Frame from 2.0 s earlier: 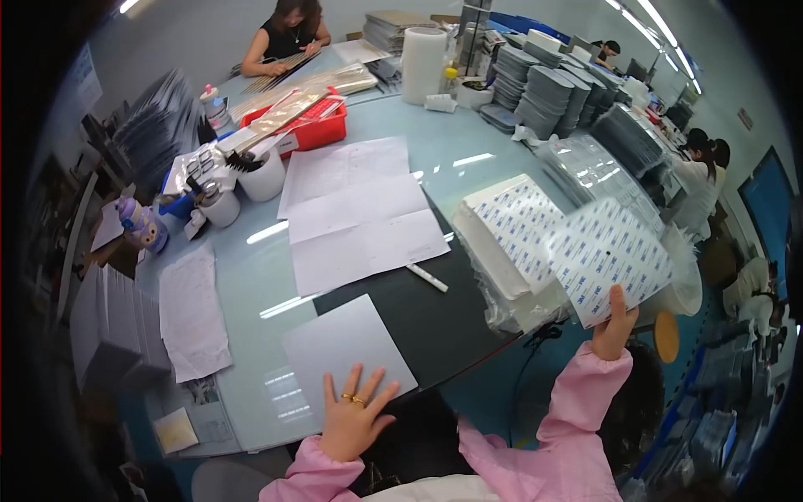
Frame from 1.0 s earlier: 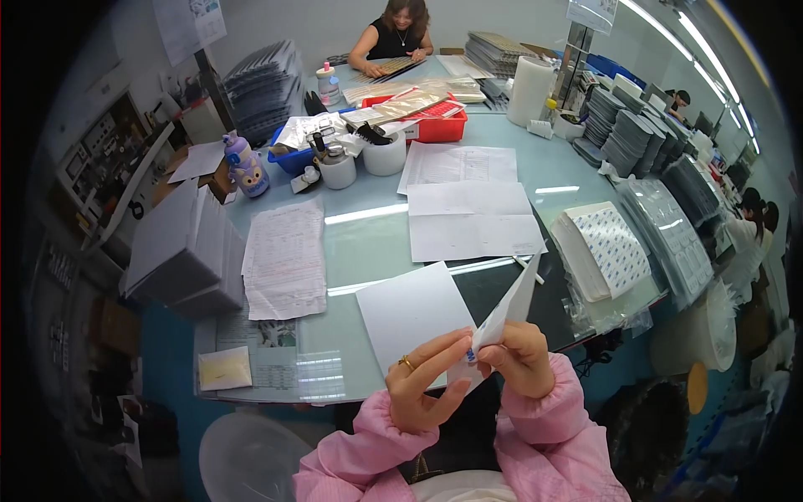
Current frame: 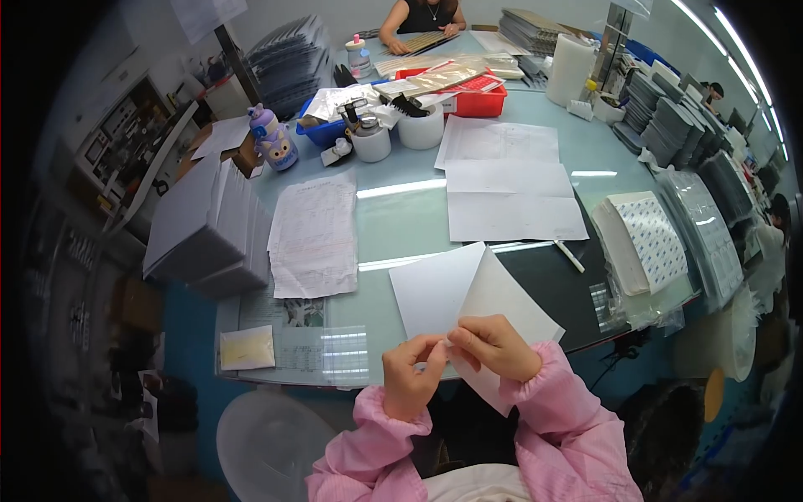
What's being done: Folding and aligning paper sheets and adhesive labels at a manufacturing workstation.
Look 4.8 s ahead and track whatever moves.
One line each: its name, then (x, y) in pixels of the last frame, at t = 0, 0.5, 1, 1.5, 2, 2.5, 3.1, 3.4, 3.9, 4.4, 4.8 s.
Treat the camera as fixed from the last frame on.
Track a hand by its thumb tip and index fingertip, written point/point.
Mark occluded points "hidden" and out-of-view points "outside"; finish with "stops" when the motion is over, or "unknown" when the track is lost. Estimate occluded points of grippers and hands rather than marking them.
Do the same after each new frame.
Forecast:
white square panel with printed crosshair scale: (430, 292) (430, 292) (430, 292) (430, 292) (430, 292) (430, 292) (430, 292) (430, 292) (449, 303) (455, 327) (356, 268)
3M-printed adhesive sheet: (504, 314) (503, 313) (441, 303) (389, 247) (456, 229) (373, 239) (413, 256) (410, 266) (548, 270) (601, 245) (655, 225)
plain white backing liner: (507, 314) (505, 314) (527, 303) (733, 331) (675, 423) (675, 423) hidden hidden hidden hidden hidden
left hand: (437, 344)/(443, 343) (432, 343)/(442, 348) (379, 312)/(395, 317) (345, 276)/(329, 241) (420, 249)/(396, 207) (281, 282)/(309, 240) (332, 317)/(360, 263) (382, 318)/(396, 260) (450, 371)/(430, 319) (409, 361)/(420, 353) (362, 331)/(346, 310)
right hand: (452, 332)/(457, 353) (450, 339)/(459, 356) (572, 321)/(572, 327) (719, 375)/(715, 373) (638, 440)/(635, 446) (600, 440)/(620, 432) (603, 332)/(613, 324) (501, 286)/(507, 272) (628, 233)/(637, 224) (671, 259)/(678, 254) (710, 283)/(715, 273)

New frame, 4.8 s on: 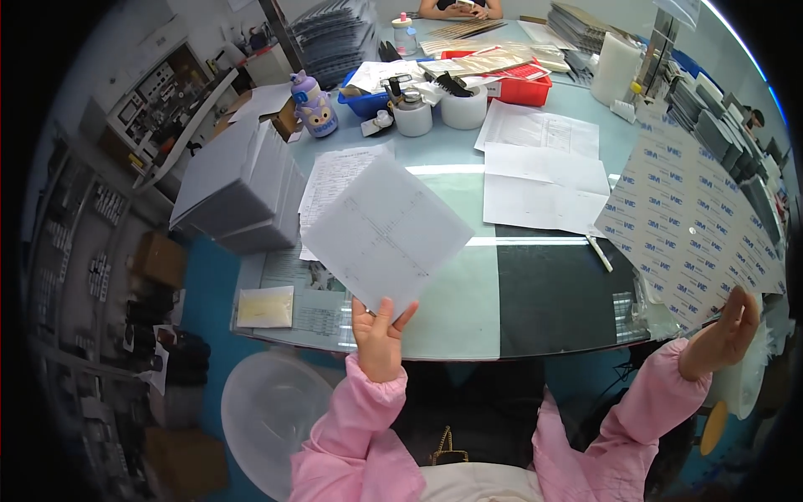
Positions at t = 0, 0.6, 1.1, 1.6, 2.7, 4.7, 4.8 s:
white square panel with printed crosshair scale: (386, 235) (410, 243) (409, 244) (409, 244) (416, 239) (482, 283) (482, 284)
3M-printed adhesive sheet: (689, 231) (674, 236) (664, 235) (659, 233) (667, 239) (594, 265) (596, 264)
left hand: (384, 298)/(371, 275) (413, 307)/(407, 285) unknown
right hand: (735, 300)/(741, 291) (722, 293)/(724, 288) (716, 290)/(716, 285) (712, 291)/(713, 285) (715, 296)/(717, 290) (626, 289)/(621, 286) (627, 289)/(621, 286)

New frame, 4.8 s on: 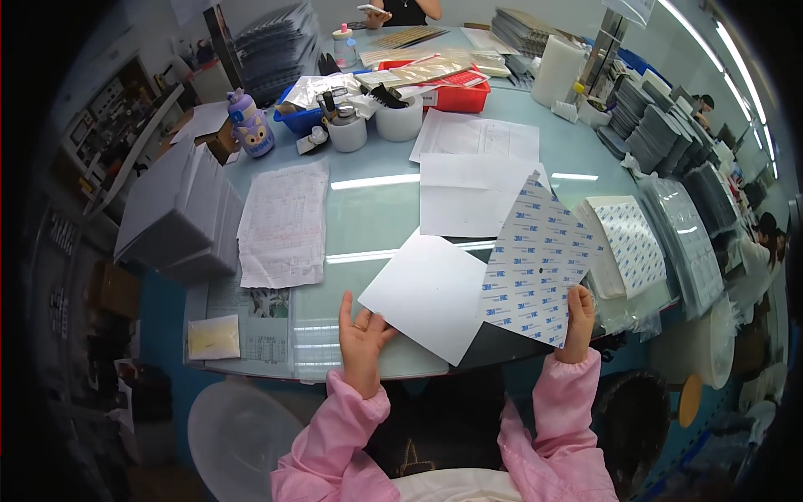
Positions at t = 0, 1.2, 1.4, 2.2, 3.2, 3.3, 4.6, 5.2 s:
white square panel with printed crosshair scale: (427, 295) (435, 320) (433, 322) (430, 320) (435, 317) (435, 316) hidden (444, 324)
3M-printed adhesive sheet: (540, 267) (579, 268) (552, 279) (539, 289) (568, 276) (570, 275) (584, 273) (580, 272)
left hand: (382, 317)/(350, 292) (432, 383)/(431, 358) (419, 381)/(428, 357) stops
right hand: (574, 288)/(568, 286) (584, 293)/(580, 277) (580, 299)/(575, 289) (574, 299)/(569, 296) (582, 298)/(575, 292) (582, 298)/(575, 292) (593, 296)/(583, 276) (590, 293)/(575, 273)

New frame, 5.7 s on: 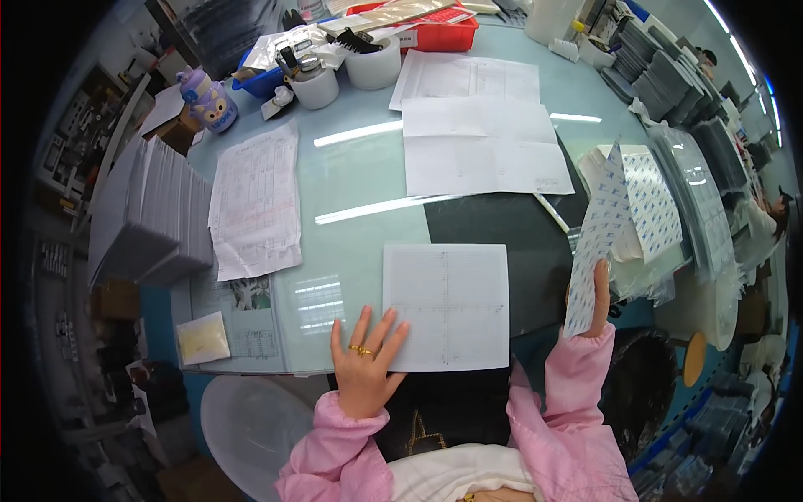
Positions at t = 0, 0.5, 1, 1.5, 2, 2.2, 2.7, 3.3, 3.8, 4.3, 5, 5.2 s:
white square panel with printed crosshair scale: (447, 307) (445, 307) (445, 307) (445, 307) (443, 297) (386, 269) (386, 269) (386, 269) (386, 269) (386, 269) (443, 296) (449, 292)
3M-printed adhesive sheet: (598, 238) (601, 237) (597, 240) (599, 240) (586, 243) (548, 259) (470, 278) (465, 282) (454, 294) (529, 345) (565, 240) (577, 237)
left hand: (397, 369)/(406, 329) (402, 365)/(405, 329) (404, 364)/(404, 329) (410, 364)/(404, 325) (417, 363)/(403, 323) (418, 363)/(403, 323) (420, 362)/(398, 326) (421, 363)/(394, 321) (412, 336)/(387, 301) (478, 390)/(466, 382) (454, 362)/(443, 316) (451, 358)/(441, 315)
right hand: (609, 262)/(593, 237) (611, 263)/(593, 236) (612, 264)/(594, 236) (612, 268)/(595, 239) (601, 263)/(589, 243) (587, 266)/(581, 257) (542, 280)/(538, 277) (536, 280)/(532, 277) (530, 281)/(525, 280) (577, 284)/(575, 262) (610, 266)/(607, 260) (608, 265)/(601, 256)

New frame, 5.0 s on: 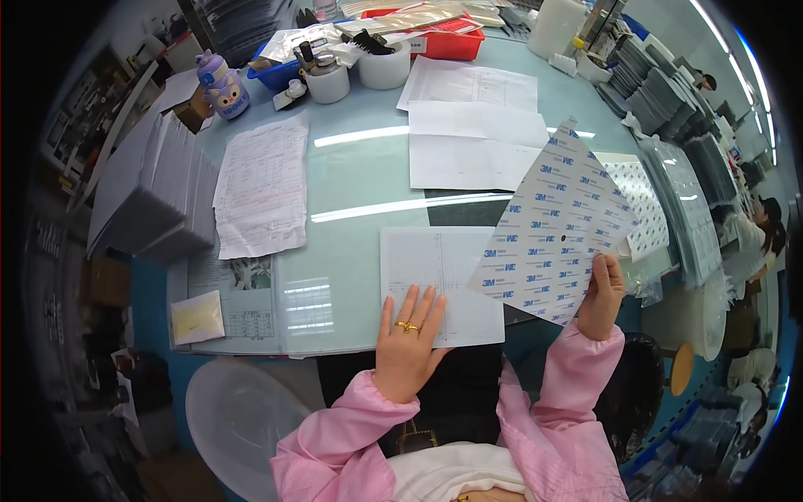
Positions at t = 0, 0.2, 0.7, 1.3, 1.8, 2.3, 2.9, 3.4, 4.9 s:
white square panel with printed crosshair scale: (440, 286) (446, 282) (447, 240) (485, 238) (567, 269) (555, 260) (555, 264) (548, 265) (524, 256)
3M-printed adhesive sheet: (558, 236) (569, 234) (563, 263) (535, 249) (645, 278) (633, 277) (641, 272) (633, 275) (591, 269)
left hand: (449, 350)/(442, 300) (447, 345)/(440, 299) (435, 318)/(429, 282) (468, 321)/(466, 288) (512, 348)/(550, 319) (500, 346)/(526, 309) (508, 341)/(510, 308) (504, 340)/(498, 304) (492, 326)/(496, 281)
right hand: (601, 261)/(598, 255) (598, 260)/(592, 252) (554, 263)/(541, 256) (531, 266)/(516, 257) (556, 327)/(537, 316) (520, 303)/(490, 290) (531, 272)/(488, 263) (525, 277)/(493, 269) (515, 290)/(516, 266)

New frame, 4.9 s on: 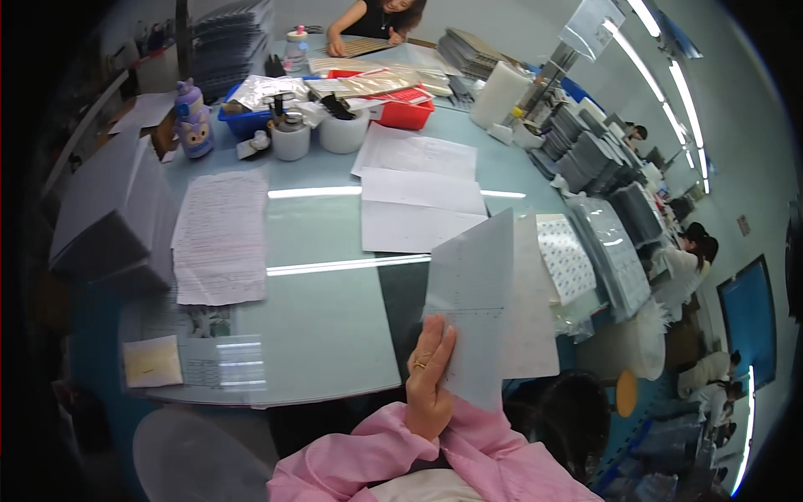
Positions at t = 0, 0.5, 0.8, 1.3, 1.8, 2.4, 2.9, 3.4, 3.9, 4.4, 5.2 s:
white square panel with printed crosshair scale: (472, 309) (484, 311) (478, 313) (444, 307) (415, 301) (349, 308) (341, 315) (370, 326) (403, 331) (411, 321) (411, 321)
3M-printed adhesive sheet: (531, 314) (550, 329) (559, 311) (563, 313) (495, 312) (409, 298) (404, 300) (444, 291) (493, 272) (494, 290) (517, 340)
left hand: (449, 368)/(453, 329) (450, 385)/(470, 336) (450, 381)/(457, 334) unknown
right hand: (467, 337)/(466, 317) (439, 357)/(438, 322) (414, 360)/(427, 336) (462, 360)/(457, 347) (477, 315)/(466, 304) (457, 307)/(450, 303) (457, 308)/(450, 304) (479, 308)/(474, 304) (495, 304)/(484, 297) (520, 305)/(515, 299) (519, 322)/(521, 296)

